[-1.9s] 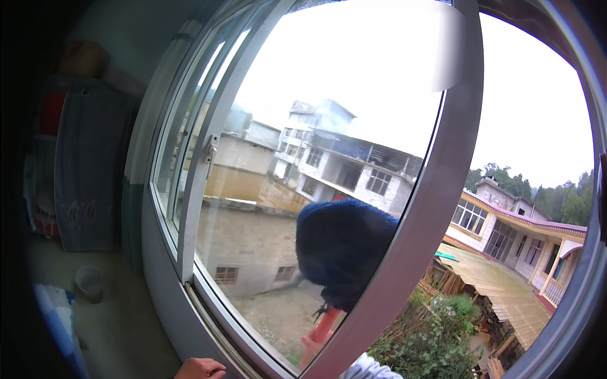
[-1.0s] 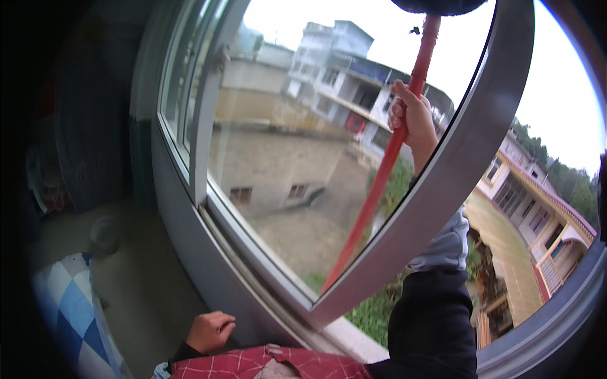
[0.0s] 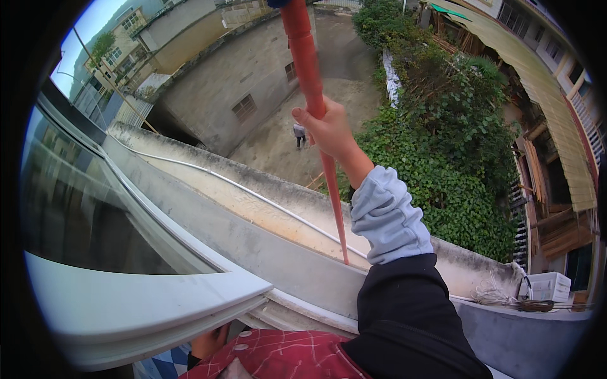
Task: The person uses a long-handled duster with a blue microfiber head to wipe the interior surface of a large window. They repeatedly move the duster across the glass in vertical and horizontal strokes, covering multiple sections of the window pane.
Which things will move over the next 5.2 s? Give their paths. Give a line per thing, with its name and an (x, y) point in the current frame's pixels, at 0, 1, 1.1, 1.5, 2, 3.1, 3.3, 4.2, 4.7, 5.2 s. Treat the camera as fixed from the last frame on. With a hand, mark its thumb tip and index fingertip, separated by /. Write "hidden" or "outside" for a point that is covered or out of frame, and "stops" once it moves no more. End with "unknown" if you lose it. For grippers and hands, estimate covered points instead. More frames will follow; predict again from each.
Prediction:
red long-handled duster with blue microfiber head: (314, 102) (273, 131) (274, 131) (267, 130) (278, 111) (320, 66) (309, 77) (309, 16) outside hidden
left hand: (229, 327)/(227, 319) (229, 328)/(227, 321) (228, 329)/(227, 322) (227, 328)/(225, 323) (218, 319)/(218, 311) (349, 109)/(336, 111) (333, 109)/(330, 118) (341, 51)/(275, 33) (379, 185)/(245, 122) (343, 218)/(205, 145)
right hand: (290, 112)/(301, 115) (287, 191)/(295, 194) (288, 192)/(296, 195) (285, 197)/(291, 199) (293, 186)/(301, 191) (335, 157)/(332, 151) (331, 167)/(330, 162) (325, 147)/(323, 148) (299, 4)/(297, 12) outside

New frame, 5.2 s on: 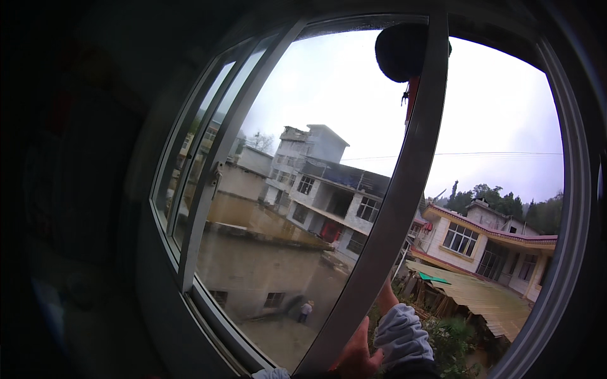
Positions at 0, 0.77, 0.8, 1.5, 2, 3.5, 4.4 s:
red long-handled duster with blue microfiber head: (394, 237) (332, 288) (329, 288) (318, 328) (311, 354) outside outside
left hand: (383, 342)/(369, 316) (359, 288)/(346, 275) (357, 285)/(345, 273) (343, 334)/(339, 334) (341, 361)/(335, 359) (340, 375)/(335, 374) outside
right hand: (370, 262)/(367, 260) (309, 372)/(316, 376) (305, 374)/(313, 378) outside outside outside outside

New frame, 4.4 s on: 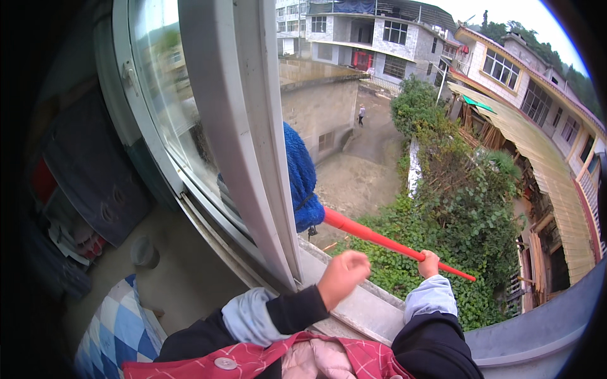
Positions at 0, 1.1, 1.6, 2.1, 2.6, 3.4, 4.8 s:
red long-handled duster with blue microfiber head: (365, 233) (398, 235) (391, 232) (360, 212) (289, 186) (288, 178) (262, 172)
left hand: (369, 268)/(371, 262) (387, 245)/(385, 243) (375, 240)/(372, 236) (337, 210)/(331, 205) (333, 286)/(335, 266) (273, 256)/(256, 236) (279, 253)/(264, 235)
right hand: (420, 258)/(419, 258) (448, 249)/(448, 250) (443, 244)/(443, 245) (420, 235)/(419, 236) (370, 242)/(369, 240) (381, 248)/(383, 249) (364, 237)/(366, 239)

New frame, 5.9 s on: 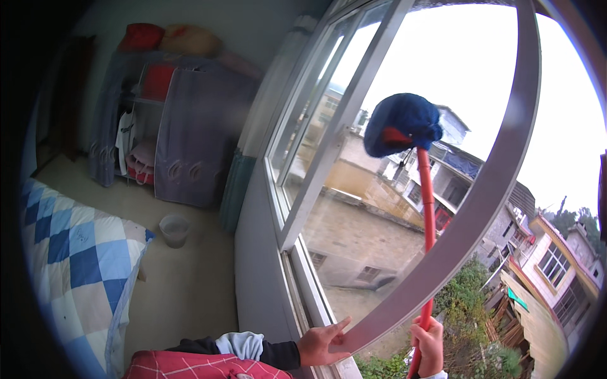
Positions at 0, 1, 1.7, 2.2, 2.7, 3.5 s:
red long-handled duster with blue microfiber head: (430, 232) (586, 267) (588, 276) (547, 267) (517, 254) (439, 255)
sliding glass window sash with gray frame: (413, 171) (411, 161) (367, 160) (338, 132) (324, 122) (324, 122)
left hand: (349, 354)/(351, 324) (359, 346)/(363, 315) (347, 313)/(345, 289) (319, 259)/(308, 238) (305, 229)/(284, 201) (306, 244)/(292, 231)
right hand: (414, 327)/(415, 323) (491, 358)/(490, 362) (486, 367)/(484, 369) (466, 350)/(466, 351) (449, 343)/(451, 342) (408, 341)/(411, 342)

